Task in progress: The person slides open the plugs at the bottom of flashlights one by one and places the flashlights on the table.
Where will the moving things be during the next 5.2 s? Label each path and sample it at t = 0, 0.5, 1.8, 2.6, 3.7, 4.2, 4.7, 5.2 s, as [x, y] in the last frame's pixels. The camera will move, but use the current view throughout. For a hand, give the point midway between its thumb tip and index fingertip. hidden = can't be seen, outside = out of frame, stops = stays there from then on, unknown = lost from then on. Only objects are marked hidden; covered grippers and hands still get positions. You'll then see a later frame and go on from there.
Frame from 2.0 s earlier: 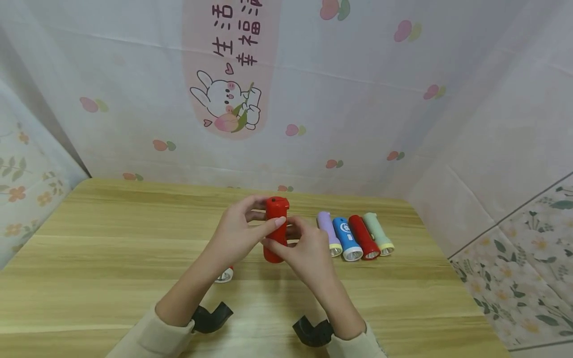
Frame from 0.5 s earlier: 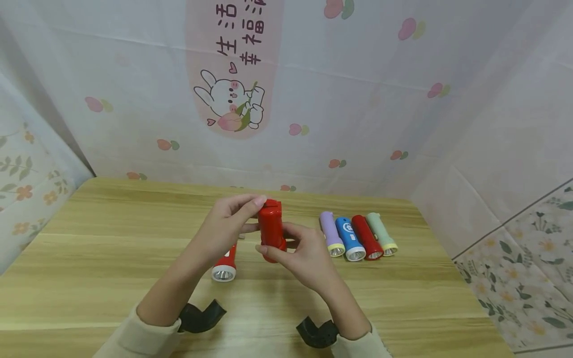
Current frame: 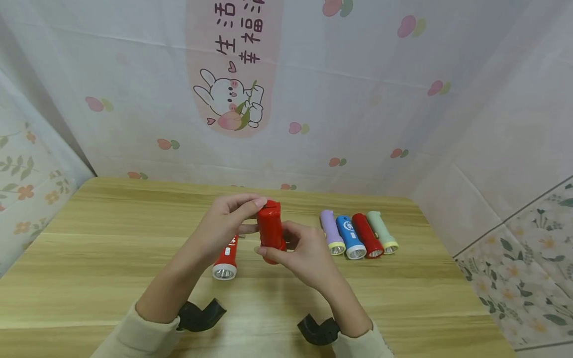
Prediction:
left hand: [271, 203] [271, 204] [271, 208] [273, 209] [274, 212] stops

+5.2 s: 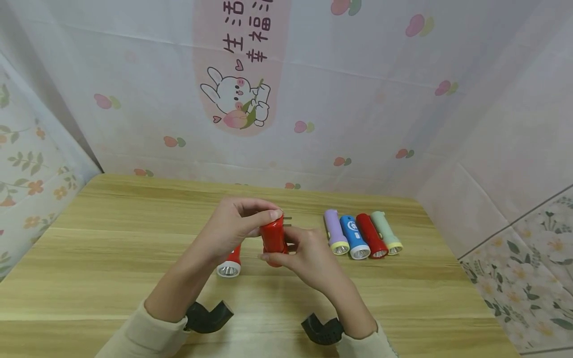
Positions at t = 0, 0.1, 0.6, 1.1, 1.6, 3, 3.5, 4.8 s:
plain red flashlight: [273, 238] [274, 238] [274, 238] [274, 240] [273, 239] [268, 244] [266, 248] [261, 252]
left hand: [282, 213] [282, 213] [282, 215] [284, 218] [284, 217] [275, 222] [274, 225] [265, 241]
right hand: [267, 248] [267, 249] [267, 250] [268, 252] [268, 250] [265, 257] [266, 261] [265, 265]

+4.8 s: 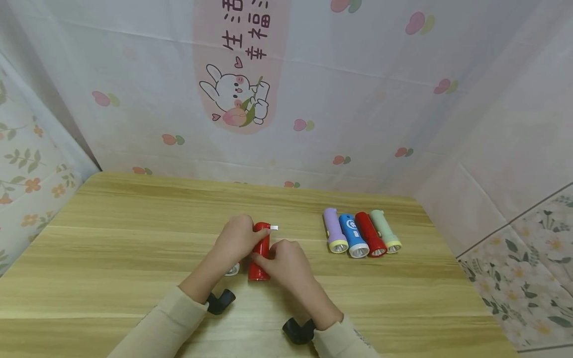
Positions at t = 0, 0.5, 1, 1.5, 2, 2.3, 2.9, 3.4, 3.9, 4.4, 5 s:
left hand: [265, 240] [263, 243] [263, 244] [262, 244] [261, 243] [262, 244] [265, 242] [273, 226] [304, 215] [325, 215] [323, 220]
right hand: [264, 263] [267, 263] [266, 262] [265, 261] [264, 261] [265, 261] [271, 256] [287, 243] [306, 234] [327, 228] [336, 231]

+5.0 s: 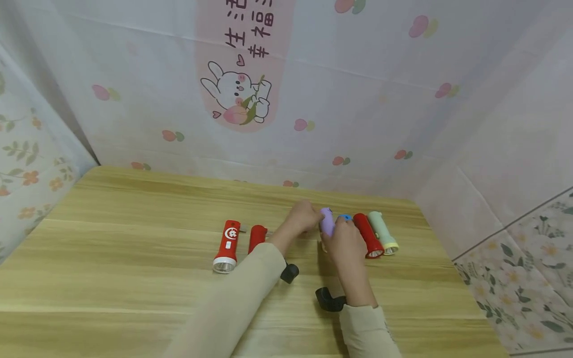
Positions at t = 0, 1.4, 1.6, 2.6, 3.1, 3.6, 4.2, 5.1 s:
purple flashlight with yellow rim: [329, 228] [327, 226] [328, 223] [323, 206] [311, 207] [299, 211] [290, 216] [284, 221]
left hand: [321, 220] [330, 224] [331, 223] [329, 206] [319, 204] [308, 205] [297, 206] [287, 209]
right hand: [334, 231] [331, 238] [331, 237] [323, 213] [310, 213] [298, 216] [291, 220] [279, 229]

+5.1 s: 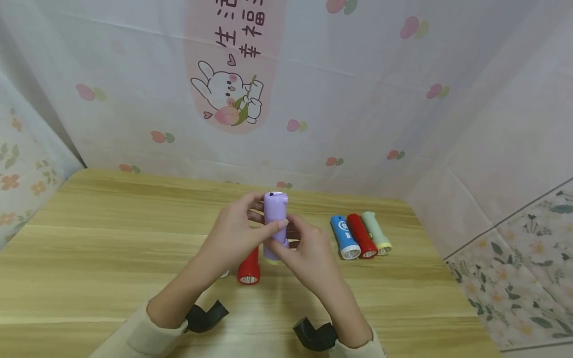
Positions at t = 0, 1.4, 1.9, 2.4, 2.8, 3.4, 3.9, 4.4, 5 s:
right hand: [273, 231] [271, 235] [272, 238] [272, 241] stops

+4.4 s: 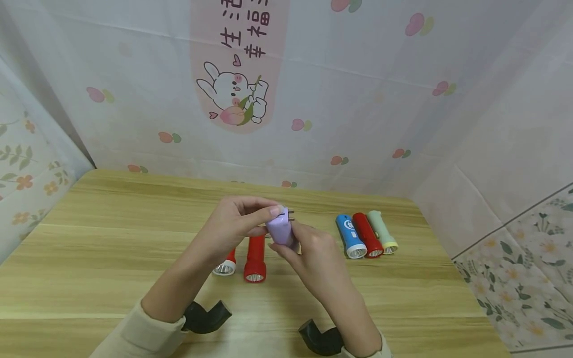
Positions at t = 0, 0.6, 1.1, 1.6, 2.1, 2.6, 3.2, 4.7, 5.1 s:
purple flashlight with yellow rim: [281, 230] [280, 231] [279, 231] [278, 233] [280, 232] [283, 230] [287, 238] [283, 248] [284, 252]
left hand: [282, 211] [283, 214] [283, 214] [282, 215] [284, 214] [290, 215] [292, 216] [286, 238] [285, 246]
right hand: [280, 243] [279, 243] [277, 243] [277, 244] [279, 242] [282, 241] [287, 246] [286, 266] [287, 268]

